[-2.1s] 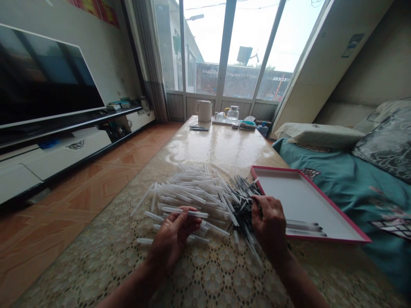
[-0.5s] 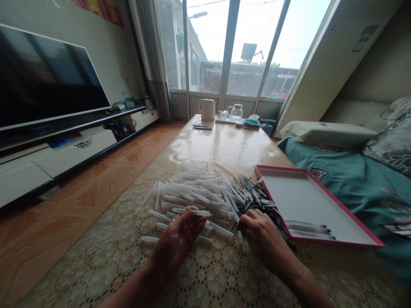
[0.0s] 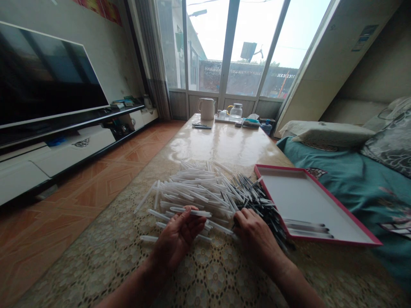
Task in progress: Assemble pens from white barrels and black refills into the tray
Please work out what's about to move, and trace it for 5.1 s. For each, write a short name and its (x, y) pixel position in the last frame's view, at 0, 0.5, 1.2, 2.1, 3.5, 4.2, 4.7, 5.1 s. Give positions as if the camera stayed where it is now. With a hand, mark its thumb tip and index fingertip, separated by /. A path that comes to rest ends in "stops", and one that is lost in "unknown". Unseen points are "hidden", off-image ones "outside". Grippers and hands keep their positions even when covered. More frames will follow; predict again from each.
white pen barrel: (191, 211) (191, 213) (198, 217) (200, 221) (200, 219) (200, 219) (200, 221) (206, 223)
left hand: (190, 213)/(193, 209) (193, 213)/(195, 210) (203, 217)/(202, 215) (205, 220)/(206, 219) (204, 219)/(205, 218) (205, 219)/(206, 218) (206, 220)/(207, 220) (215, 232)/(216, 218)
right hand: (243, 226)/(236, 227) (242, 223)/(239, 227) (224, 227)/(223, 225) (228, 226)/(227, 240) (224, 229)/(222, 229) (225, 228)/(223, 234) (223, 229)/(224, 244) (222, 231)/(218, 233)

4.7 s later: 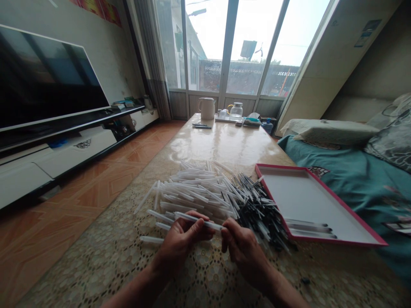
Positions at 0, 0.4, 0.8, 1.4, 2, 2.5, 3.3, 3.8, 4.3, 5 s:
white pen barrel: (200, 222) (206, 223) (256, 192) (242, 195) (216, 225) (211, 226) (212, 224) (298, 197) (299, 217) (304, 219)
small black pen tip: (223, 228) hidden hidden hidden hidden hidden hidden hidden hidden (323, 223)
left hand: (206, 221)/(207, 220) (215, 233)/(216, 218) (229, 264)/(241, 266) (233, 231)/(238, 234) (194, 211)/(194, 213) (199, 216)/(199, 219) (201, 219)/(202, 213) (192, 212)/(191, 203) (188, 211)/(188, 204) (201, 229)/(203, 230)
right hand: (223, 229)/(224, 244) (222, 231)/(218, 233) (256, 206)/(250, 208) (253, 210)/(246, 210) (224, 232)/(221, 234) (222, 232)/(221, 238) (222, 229)/(225, 246) (309, 201)/(303, 199) (306, 215)/(297, 213) (232, 231)/(229, 232)

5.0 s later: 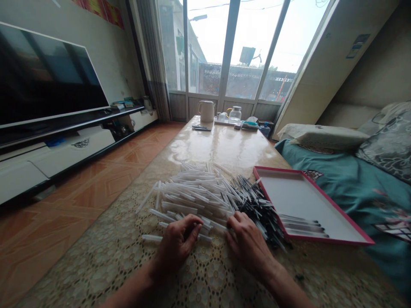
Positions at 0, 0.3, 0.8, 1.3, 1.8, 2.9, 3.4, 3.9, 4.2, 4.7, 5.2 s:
white pen barrel: (216, 224) (215, 207) (190, 217) (190, 216) (193, 217) (195, 219) (198, 222) stops
small black pen tip: hidden hidden hidden hidden hidden (243, 210) (222, 226) stops
left hand: (202, 228)/(204, 228) (210, 229)/(212, 220) (197, 214)/(199, 216) (196, 211)/(197, 215) (198, 214)/(199, 216) (200, 218)/(201, 218) (204, 221)/(204, 221) stops
right hand: (231, 230)/(229, 231) (231, 223)/(230, 227) (240, 221)/(232, 220) (231, 221)/(224, 220) (228, 227)/(219, 222) (245, 213)/(242, 212) (224, 231)/(223, 229) (222, 232)/(224, 229) (226, 227)/(226, 242) (227, 227)/(224, 239) (224, 231)/(223, 233)

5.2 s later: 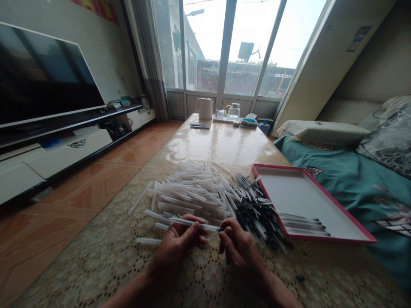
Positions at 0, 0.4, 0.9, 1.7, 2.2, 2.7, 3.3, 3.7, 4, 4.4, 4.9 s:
white pen barrel: (195, 224) (195, 224) (196, 225) (197, 227) (212, 216) (217, 214) (211, 222) (210, 224) (209, 223) (210, 229) (211, 236)
small white end plug: hidden hidden hidden hidden hidden hidden (184, 208) (189, 212) (191, 215) hidden hidden
left hand: (201, 224)/(203, 223) (201, 224)/(204, 224) (202, 225)/(204, 224) (203, 227)/(206, 227) (197, 224)/(198, 213) (187, 224)/(198, 220) (186, 208)/(185, 201) (191, 210)/(190, 208) (194, 213)/(191, 212) (203, 223)/(200, 223) (206, 233)/(206, 232)
right hand: (221, 232)/(220, 234) (221, 232)/(220, 234) (222, 230)/(222, 246) (223, 228)/(224, 250) (224, 231)/(221, 238) (226, 227)/(223, 233) (225, 234)/(221, 233) (226, 236)/(221, 234) (225, 235)/(221, 235) (223, 234)/(223, 240) (223, 240)/(228, 256)

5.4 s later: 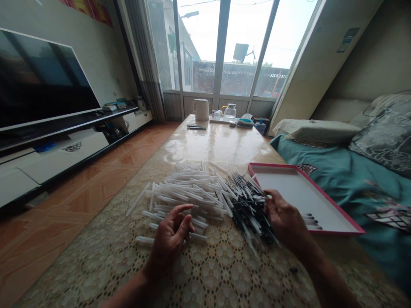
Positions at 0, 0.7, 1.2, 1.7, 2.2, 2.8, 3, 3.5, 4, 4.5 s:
white pen barrel: (260, 188) (287, 208) stops
black pen refill: hidden hidden hidden hidden (250, 190) (221, 206) (231, 194) (219, 197) (212, 209) (208, 219)
left hand: (192, 216)/(193, 207) (192, 215)/(193, 209) (190, 214)/(191, 210) (188, 214)/(189, 211) (188, 215)/(190, 212) (191, 218)/(193, 214) (192, 219)/(194, 214) (195, 221)/(196, 217) (178, 205)/(178, 207) (178, 205)/(177, 207)
right hand: (266, 199)/(259, 194) (291, 207)/(284, 206) (248, 205)/(243, 205) (250, 201)/(247, 204) (254, 194)/(253, 195) (232, 212)/(230, 215) (237, 205)/(233, 206) (220, 206)/(221, 208) (224, 220)/(217, 222) (220, 227)/(214, 228)

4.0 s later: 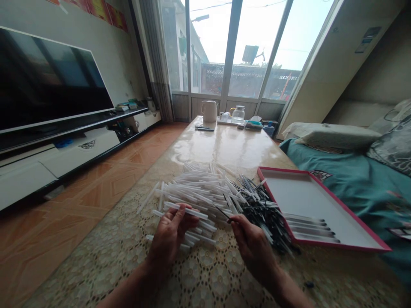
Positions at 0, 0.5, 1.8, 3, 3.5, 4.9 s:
white pen barrel: (186, 210) (187, 211) (199, 217) (201, 220) stops
black pen refill: (223, 212) (219, 223) hidden hidden hidden hidden
left hand: (189, 206)/(189, 208) (189, 206)/(188, 208) (201, 215)/(199, 213) (204, 219)/(204, 218) stops
right hand: (235, 224)/(228, 226) (232, 232)/(225, 232) (255, 214)/(252, 215) (226, 226)/(227, 226) (227, 226)/(226, 231) (229, 226)/(226, 233)

